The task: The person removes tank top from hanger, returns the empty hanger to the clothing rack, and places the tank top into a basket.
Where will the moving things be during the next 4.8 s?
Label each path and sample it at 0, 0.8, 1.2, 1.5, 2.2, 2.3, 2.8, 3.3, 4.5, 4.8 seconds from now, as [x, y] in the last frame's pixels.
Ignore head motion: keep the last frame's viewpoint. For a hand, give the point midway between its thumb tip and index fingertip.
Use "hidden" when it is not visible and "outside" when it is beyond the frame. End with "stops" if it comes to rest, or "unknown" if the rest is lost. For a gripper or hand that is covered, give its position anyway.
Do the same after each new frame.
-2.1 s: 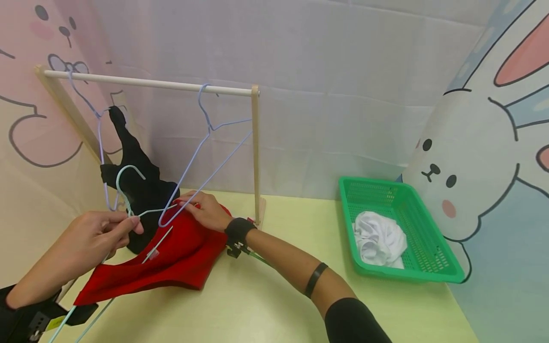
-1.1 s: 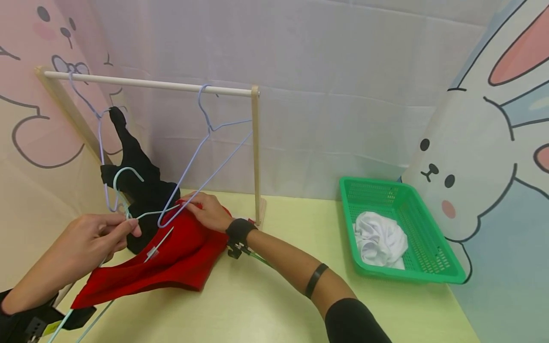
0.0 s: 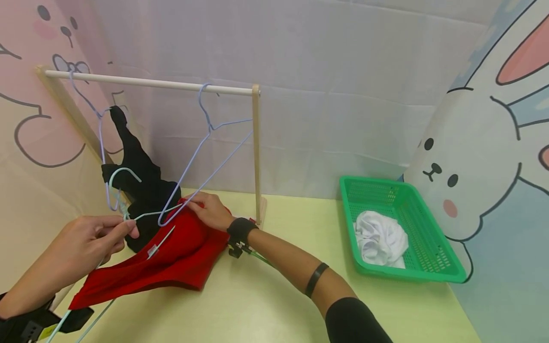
mint green hanger: [122, 248] [122, 248] [122, 248] [123, 249] [122, 247] [121, 247] [121, 246] [124, 241] [132, 230] [132, 228]
left hand: [135, 232] [133, 234] [134, 234] [133, 234] [134, 233] [134, 233] [133, 231] [135, 227] [142, 214] [143, 212]
right hand: [185, 204] [187, 204] [188, 203] [188, 205] [188, 204] [188, 204] [188, 208] [186, 214] [179, 228] [172, 241]

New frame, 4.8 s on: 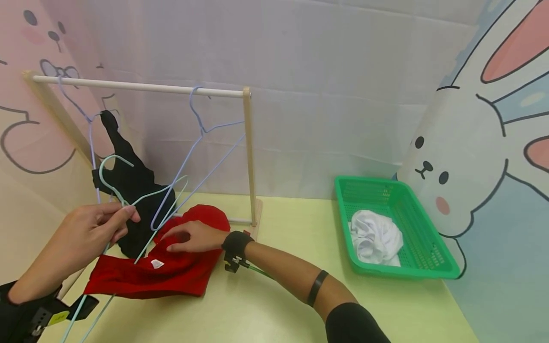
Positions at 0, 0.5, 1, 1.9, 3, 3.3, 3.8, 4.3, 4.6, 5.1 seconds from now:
mint green hanger: [124, 233] [125, 233] [127, 232] [132, 228] [138, 218] [140, 217] [142, 214] [143, 212] [142, 208] [140, 201]
left hand: [135, 217] [133, 216] [135, 215] [138, 211] [140, 201] [141, 200] [142, 199] [143, 198] [140, 196] [138, 192]
right hand: [166, 245] [159, 263] [159, 268] [157, 278] [153, 290] [146, 290] [147, 294] [146, 301] [148, 303] [151, 303]

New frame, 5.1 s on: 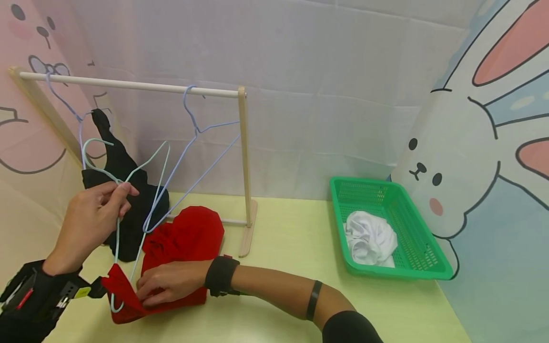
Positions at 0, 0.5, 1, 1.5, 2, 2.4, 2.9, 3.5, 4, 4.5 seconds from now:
mint green hanger: [132, 202] [131, 198] [136, 204] [136, 204] [134, 203] [135, 201] [132, 189] [127, 193] [125, 191] [120, 189]
left hand: [130, 193] [127, 190] [134, 194] [134, 193] [131, 192] [133, 191] [126, 185] [122, 187] [122, 183] [114, 179]
right hand: [143, 307] [143, 308] [140, 309] [140, 315] [138, 313] [142, 317] [146, 319] [148, 310] [162, 275] [168, 264]

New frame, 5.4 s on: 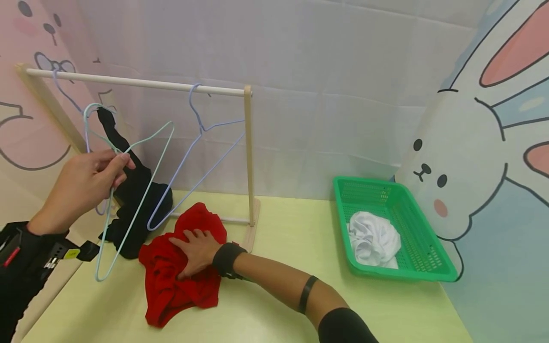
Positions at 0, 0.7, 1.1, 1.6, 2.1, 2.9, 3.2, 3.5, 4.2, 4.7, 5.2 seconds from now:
red tank top: [182, 265] [184, 272] [187, 274] [189, 277] [191, 278] [193, 280] [195, 281] [195, 282] [200, 288] [207, 292] [215, 290]
mint green hanger: [129, 177] [125, 171] [127, 162] [136, 149] [147, 144] [156, 145] [157, 148] [157, 149] [152, 152] stops
left hand: [126, 165] [129, 156] [132, 145] [140, 132] [149, 125] [161, 129] [162, 133] [162, 134] stops
right hand: [173, 258] [176, 266] [178, 269] [181, 273] [184, 275] [186, 277] [188, 278] [189, 278] [193, 282] [202, 285] [209, 281]

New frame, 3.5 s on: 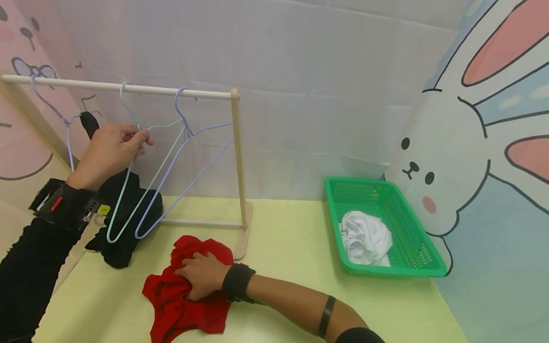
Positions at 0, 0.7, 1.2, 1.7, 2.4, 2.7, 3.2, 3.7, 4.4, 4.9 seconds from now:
red tank top: [187, 289] [192, 294] [199, 298] [208, 296] [214, 293] [220, 289] [230, 282] [246, 264] [272, 233] [293, 217]
left hand: [148, 139] [146, 140] [145, 141] [145, 141] [144, 140] [145, 142] [144, 145] [142, 148] stops
right hand: [180, 286] [185, 289] [193, 292] [201, 287] [211, 280] [217, 275] [229, 264] [243, 248] [271, 221] [293, 205]

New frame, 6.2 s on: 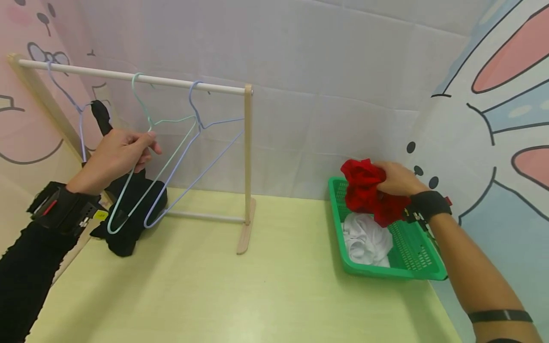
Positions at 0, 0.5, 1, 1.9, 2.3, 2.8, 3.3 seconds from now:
red tank top: [372, 191] [375, 197] [373, 201] [368, 210] [366, 213] [364, 216] [361, 219]
right hand: [371, 178] [374, 185] [374, 188] [369, 198] [366, 205] [364, 209] [362, 214]

